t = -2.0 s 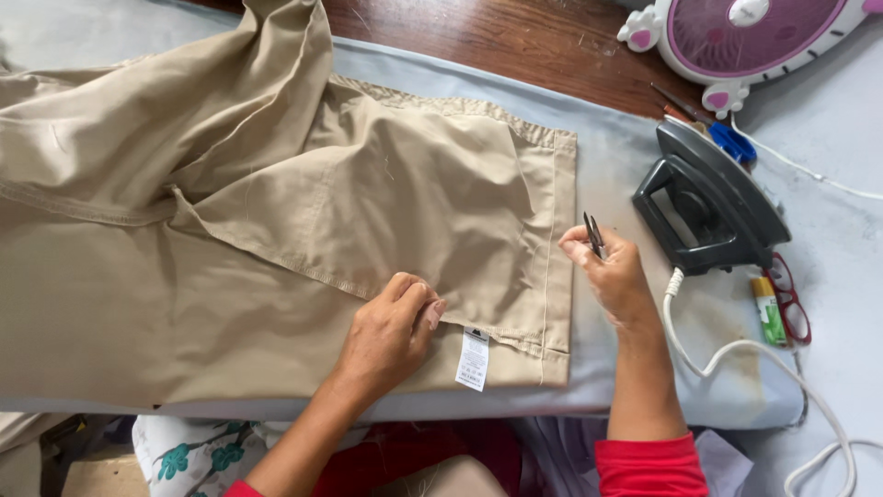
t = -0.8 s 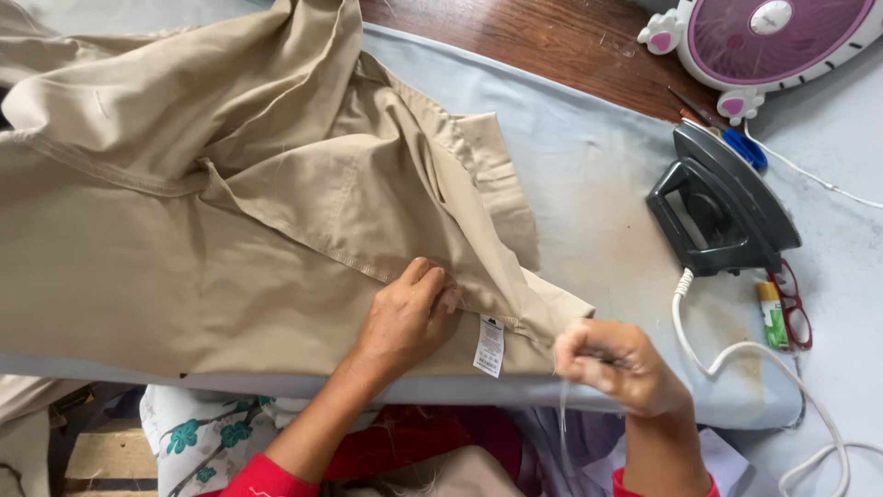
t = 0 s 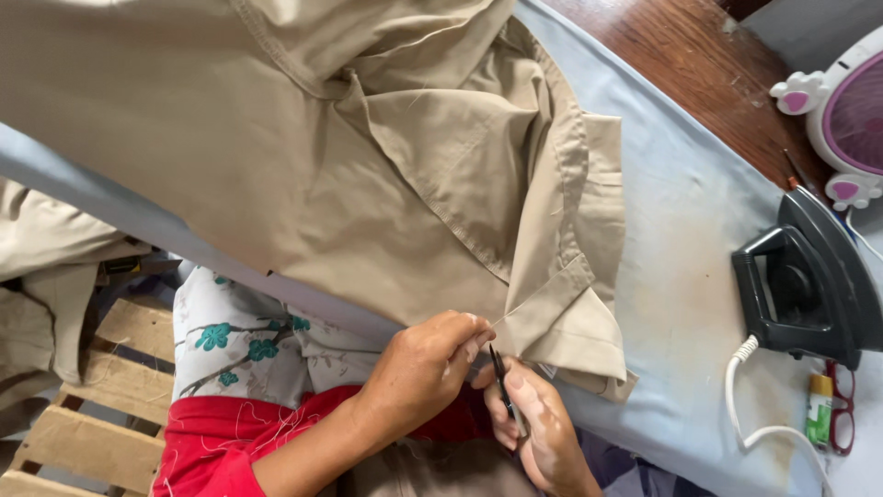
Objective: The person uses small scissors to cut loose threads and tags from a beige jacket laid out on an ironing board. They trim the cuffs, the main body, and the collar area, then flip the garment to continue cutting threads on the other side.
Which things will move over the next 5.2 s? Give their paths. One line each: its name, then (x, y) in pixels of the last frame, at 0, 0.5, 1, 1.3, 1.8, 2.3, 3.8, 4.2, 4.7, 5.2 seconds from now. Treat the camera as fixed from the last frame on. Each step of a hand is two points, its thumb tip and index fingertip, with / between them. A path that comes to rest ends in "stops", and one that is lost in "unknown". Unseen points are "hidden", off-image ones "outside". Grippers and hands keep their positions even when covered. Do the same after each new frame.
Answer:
beige jacket: (373, 166) (373, 166) (376, 164) (380, 163) (380, 145) (391, 135) (432, 94) (565, 16) (536, 64) (478, 56)
small black thread scissors: (502, 381) (501, 358) (496, 353) (499, 354) (618, 331) hidden (647, 167) (860, 84) (578, 233) (647, 280)
left hand: (477, 341)/(484, 341) (456, 350)/(453, 358) (455, 354)/(462, 356) (464, 354)/(461, 360) (432, 332)/(440, 326) (315, 109)/(346, 83) (285, 23)/(280, 18) outside (361, 35)/(338, 8) (222, 61)/(235, 72)
right hand: (510, 375)/(479, 385) (510, 352)/(479, 368) (501, 352)/(480, 362) (504, 349)/(480, 360) (588, 327)/(566, 332) (671, 245)/(676, 252) (608, 189)/(625, 167) (793, 100)/(817, 92) (557, 231)/(569, 202) (617, 281)/(611, 264)

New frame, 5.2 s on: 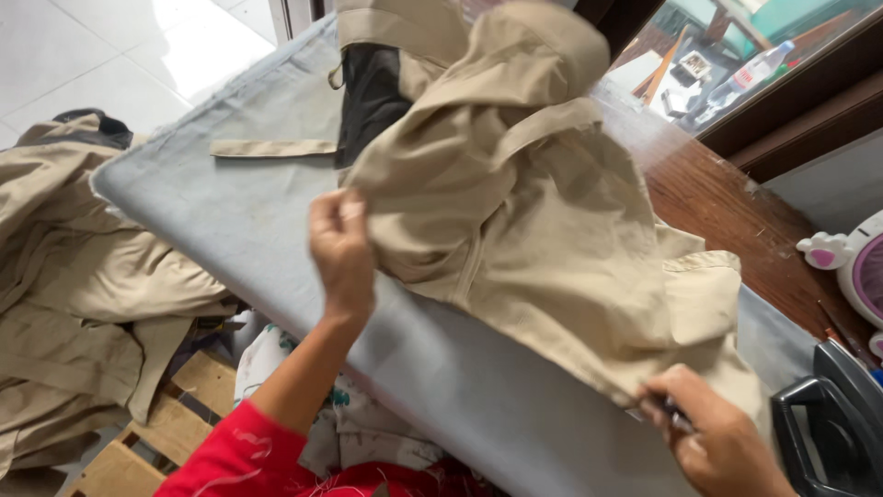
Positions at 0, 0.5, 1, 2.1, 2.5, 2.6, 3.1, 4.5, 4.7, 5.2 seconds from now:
beige jacket: (531, 214) (532, 217) (519, 231) (509, 237) (505, 241) (507, 239) (510, 245) (511, 244) (515, 244) (526, 247)
small black thread scissors: (673, 411) (589, 298) (588, 301) (509, 342) (519, 389) (509, 430) (521, 341) (531, 379) (520, 346) (515, 352)
left hand: (350, 196)/(354, 202) (525, 267)/(541, 261) (394, 209)/(391, 178) (470, 322)/(468, 287) (467, 326)/(477, 310) (468, 327)/(479, 311) (467, 325)/(482, 312) (463, 329)/(484, 315) (443, 314)/(451, 307) (211, 137)/(263, 91)
right hand: (644, 408)/(638, 390) (581, 300)/(580, 284) (575, 300)/(573, 279) (494, 338)/(489, 325) (489, 392)/(487, 399) (488, 441)/(493, 440) (512, 350)/(519, 336) (496, 384)/(501, 391) (493, 347)/(491, 361) (489, 350)/(489, 364)

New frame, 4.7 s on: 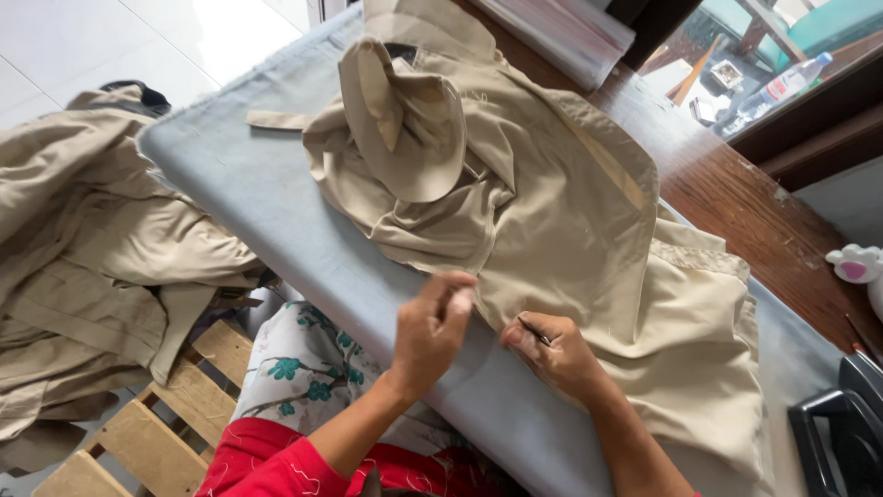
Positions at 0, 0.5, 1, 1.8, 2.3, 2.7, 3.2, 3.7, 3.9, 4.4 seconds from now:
beige jacket: (538, 228) (547, 221) (522, 226) (548, 235) (539, 246) (528, 248) (530, 254) (528, 230) (535, 222) (524, 209)
small black thread scissors: (535, 333) (530, 339) (542, 313) (703, 192) (675, 191) (634, 207) (625, 213) (633, 214) (653, 209) (635, 182)
left hand: (462, 292)/(470, 286) (261, 89)/(310, 53) (292, 314)/(306, 323) (523, 281)/(526, 241) (630, 172)/(650, 143) (567, 188)/(564, 192) (581, 207)/(574, 205) (543, 151)/(546, 168) (534, 141)/(540, 157) (524, 138)/(532, 152)
right hand: (509, 332)/(506, 347) (505, 334)/(503, 349) (513, 307)/(511, 324) (660, 183)/(681, 165) (640, 190)/(641, 192) (605, 211)/(605, 212) (597, 217)/(595, 218) (606, 219)/(604, 219) (621, 210)/(620, 211) (616, 189)/(627, 156)

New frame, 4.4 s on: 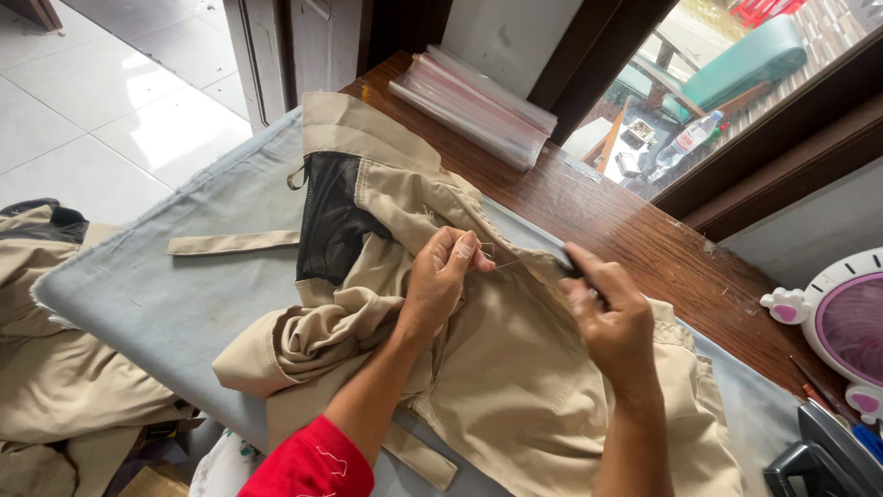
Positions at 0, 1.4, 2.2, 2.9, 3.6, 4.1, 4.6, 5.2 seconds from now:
beige jacket: (476, 304) (463, 309) (459, 302) (470, 313) (469, 322) (489, 340) (472, 360) (514, 290)
small black thread scissors: (579, 273) (535, 236) (540, 251) (539, 247) (541, 247) (484, 371) (440, 429) outside
left hand: (467, 235)/(477, 245) (414, 199)/(410, 197) (408, 283)/(420, 318) (463, 240)/(461, 244) outside (396, 392)/(403, 368) (153, 472)/(190, 477) (240, 479)/(269, 446)
right hand: (563, 282)/(567, 248) (518, 231)/(504, 223) (534, 234)/(511, 229) (521, 236)/(507, 230) (521, 236)/(508, 232) (456, 378)/(453, 361) (436, 434)/(435, 398) (481, 285)/(483, 255)

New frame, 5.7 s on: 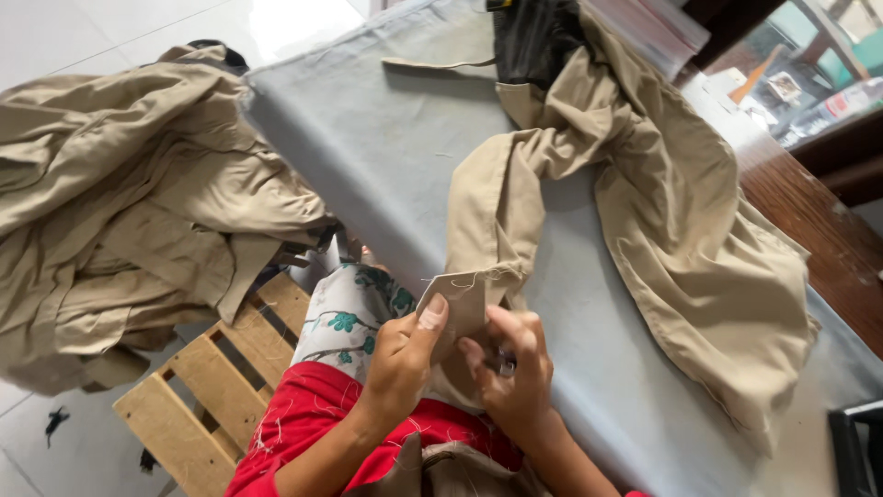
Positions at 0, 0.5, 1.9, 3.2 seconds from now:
beige jacket: (642, 186) (635, 188) (612, 192) (649, 193)
small black thread scissors: (505, 363) (542, 362) hidden (576, 347)
left hand: (443, 302)/(460, 331) (487, 360)/(494, 329) (432, 317)/(456, 333) (529, 463)/(522, 434)
right hand: (466, 342)/(492, 310) (503, 342)/(513, 332) (554, 422)/(544, 416) (532, 343)/(524, 348)

